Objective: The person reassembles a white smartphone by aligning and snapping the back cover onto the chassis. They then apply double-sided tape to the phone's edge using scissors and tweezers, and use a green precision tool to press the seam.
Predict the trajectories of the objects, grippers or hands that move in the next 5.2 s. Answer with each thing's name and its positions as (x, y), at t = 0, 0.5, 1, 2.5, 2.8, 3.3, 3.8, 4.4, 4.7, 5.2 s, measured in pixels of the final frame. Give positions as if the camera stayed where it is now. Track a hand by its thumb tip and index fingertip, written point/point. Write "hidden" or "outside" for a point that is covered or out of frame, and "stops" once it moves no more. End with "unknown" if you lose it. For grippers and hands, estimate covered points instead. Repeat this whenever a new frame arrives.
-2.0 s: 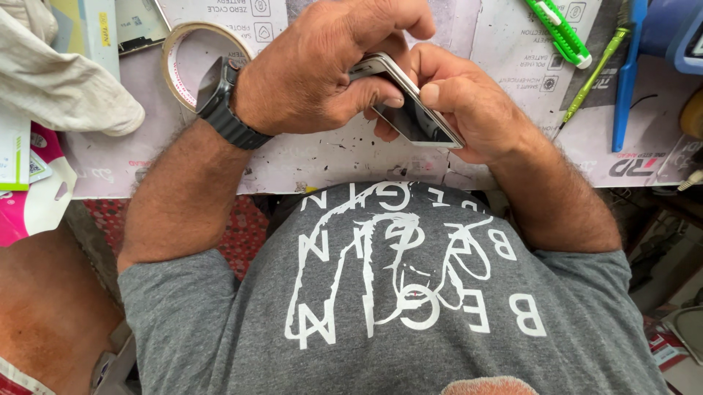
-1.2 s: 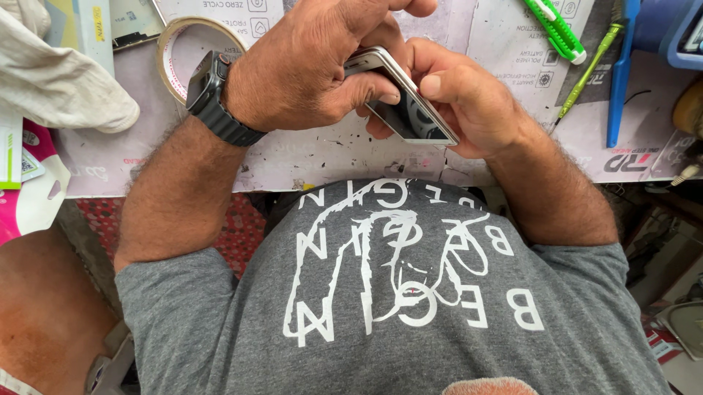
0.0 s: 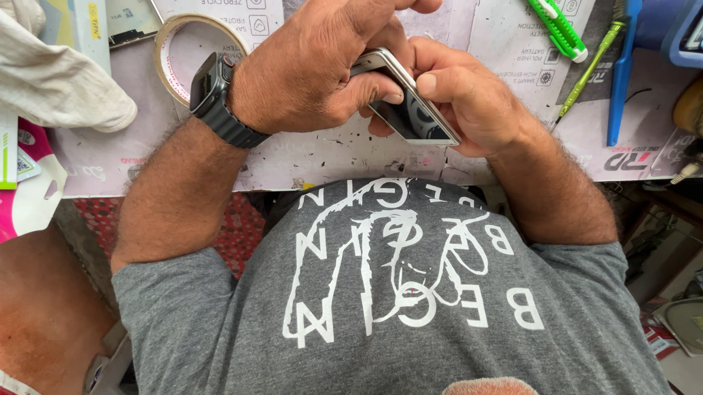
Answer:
white smartphone: (406, 99) (411, 99) (411, 100) (394, 71) (390, 68) (361, 58) (348, 63) stops
left hand: (394, 86)/(419, 4) (396, 86)/(417, 11) (394, 88)/(422, 8) (387, 70)/(397, 9) (341, 63)/(397, 1) (263, 13)/outside (257, 22)/outside (263, 21)/outside (258, 22)/outside (268, 14)/outside
right hand: (424, 79)/(389, 83) (436, 66)/(395, 89) (435, 77)/(399, 88) (422, 115)/(388, 72) (403, 144)/(368, 49) (369, 148)/(341, 71) (365, 144)/(334, 60) (362, 140)/(332, 58) (362, 144)/(331, 62) (355, 143)/(323, 61)

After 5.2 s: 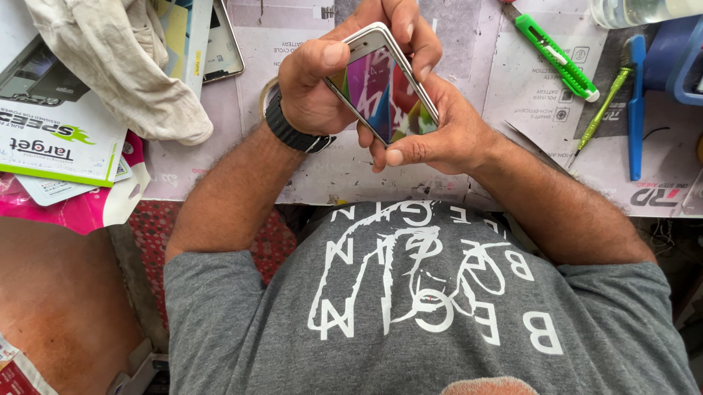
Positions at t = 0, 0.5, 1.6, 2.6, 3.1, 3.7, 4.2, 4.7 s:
white smartphone: (381, 90) (380, 89) (378, 88) (380, 84) (380, 84) (398, 60) (402, 57) (391, 102)
left hand: (328, 54)/(400, 45) (324, 55)/(407, 42) (324, 53)/(404, 45) (333, 48)/(391, 51) (326, 46)/(409, 42) (311, 71)/(294, 29) (312, 126)/(294, 76) (343, 82)/(348, 61)
right hand: (384, 157)/(363, 94) (387, 160)/(359, 89) (383, 157)/(359, 76) (389, 152)/(369, 87) (388, 152)/(367, 84) (395, 132)/(398, 66) (392, 125)/(406, 58) (391, 157)/(397, 100)

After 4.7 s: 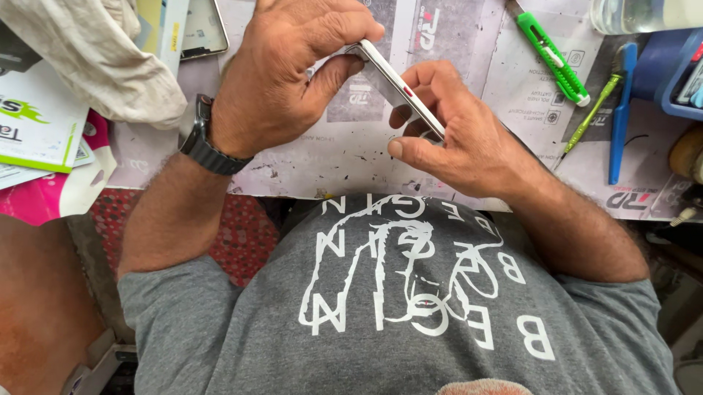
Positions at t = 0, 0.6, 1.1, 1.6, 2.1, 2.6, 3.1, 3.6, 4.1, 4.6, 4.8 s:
white smartphone: (402, 88) (397, 102) (398, 105) (403, 109) (402, 109) (400, 105) (401, 104) (391, 98) (400, 99) (410, 108) (410, 108)
roll of clear tape: (255, 75) (234, 74) (234, 74) (234, 74) (234, 74) (234, 74) (234, 74) (243, 81) (250, 86) (384, 78) (409, 55)
left hand: (354, 62)/(366, 39) (359, 70)/(364, 59) (360, 72)/(365, 65) (360, 81)/(363, 71) (354, 80)/(363, 70) (353, 72)/(362, 65) (354, 71)/(363, 64) (346, 72)/(325, 54) (257, 139)/(244, 130) (348, 120)/(341, 112) (374, 104)/(369, 95)
right hand: (395, 145)/(403, 87) (406, 142)/(406, 96) (408, 140)/(409, 96) (409, 131)/(415, 107) (407, 129)/(409, 105) (406, 125)/(410, 107) (406, 126)/(411, 106) (410, 118)/(416, 102) (416, 122)/(432, 100) (409, 112)/(426, 52) (434, 112)/(450, 40)

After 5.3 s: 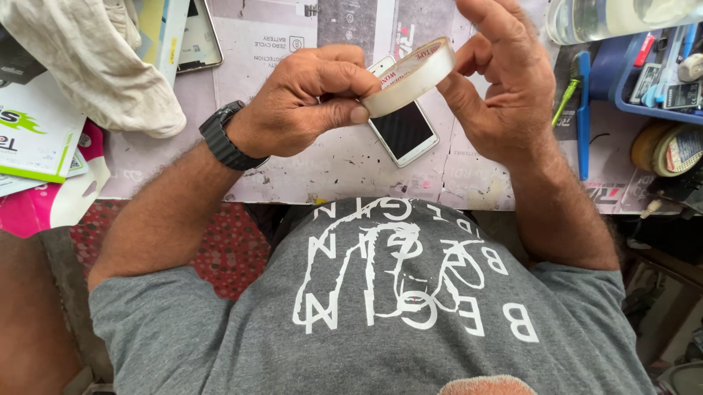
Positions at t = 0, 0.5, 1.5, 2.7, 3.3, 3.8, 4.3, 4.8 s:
roll of clear tape: (406, 78) (399, 47) (389, 43) (379, 62) (406, 25) (392, 39) (391, 39) (394, 44)
left hand: (369, 120)/(380, 106) (341, 30)/(344, 3) (354, 48)/(364, 23) (317, 19)/(317, 26) (360, 50)/outside (367, 46)/(366, 7) (367, 55)/(363, 7) (368, 67)/(366, 17)
right hand: (434, 79)/(464, 12) (422, 71)/(435, 38) (415, 80)/(422, 44) (393, 95)/(404, 64) (449, 18)/(422, 40) (416, 65)/(411, 35) (417, 64)/(412, 37) (416, 64)/(408, 30)

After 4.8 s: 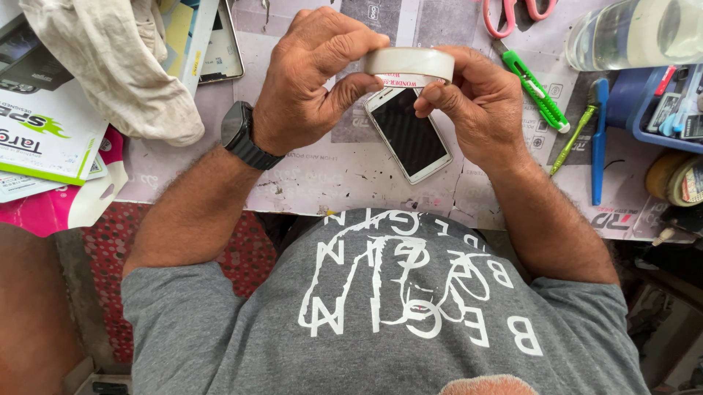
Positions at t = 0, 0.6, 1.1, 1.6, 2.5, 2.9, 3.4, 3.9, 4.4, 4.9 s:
roll of clear tape: (409, 68) (416, 46) (425, 49) (422, 47) (429, 42) (426, 47) (439, 48) (442, 46) (436, 52) (426, 52)
left hand: (383, 90)/(383, 45) (416, 98)/(376, 48) (422, 85)/(405, 56) (424, 85)/(402, 42) (422, 77)/(407, 53) (419, 86)/(388, 50) (399, 68)/(403, 41) (403, 64)/(396, 58) (393, 58)/(383, 75) (389, 64)/(387, 76)
right hand: (429, 88)/(423, 55) (404, 99)/(415, 86) (401, 94)/(412, 93) (401, 94)/(416, 92) (408, 89)/(423, 96) (398, 96)/(418, 88) (436, 84)/(460, 48) (418, 82)/(437, 66) (409, 91)/(436, 72) (413, 102)/(445, 74)

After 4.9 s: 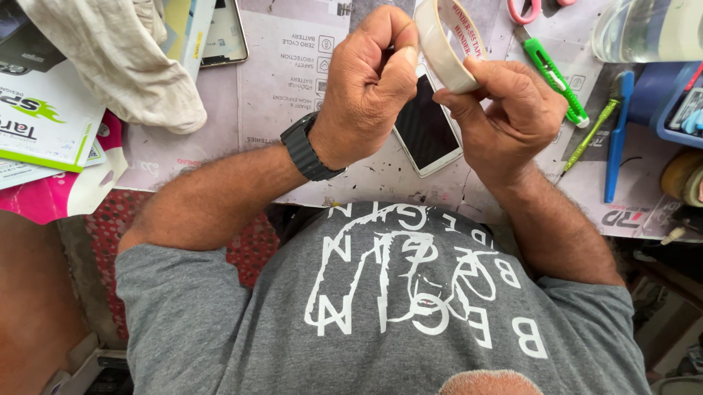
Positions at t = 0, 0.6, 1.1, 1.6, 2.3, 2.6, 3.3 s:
roll of clear tape: (451, 42) (465, 57) (455, 33) outside outside outside outside
pink-handled scissors: (534, 8) (534, 8) (534, 8) (518, 65) (500, 132) (484, 110) (462, 89)
left hand: (411, 53)/(407, 66) (408, 57)/(401, 70) (392, 24)/(406, 26) outside/(404, 6) outside outside/(432, 8) outside/(419, 24)
right hand: (432, 94)/(469, 67) (481, 93)/(495, 58) (500, 49)/(513, 12) outside (520, 177)/(476, 135) (509, 163)/(471, 122) (486, 131)/(452, 96)

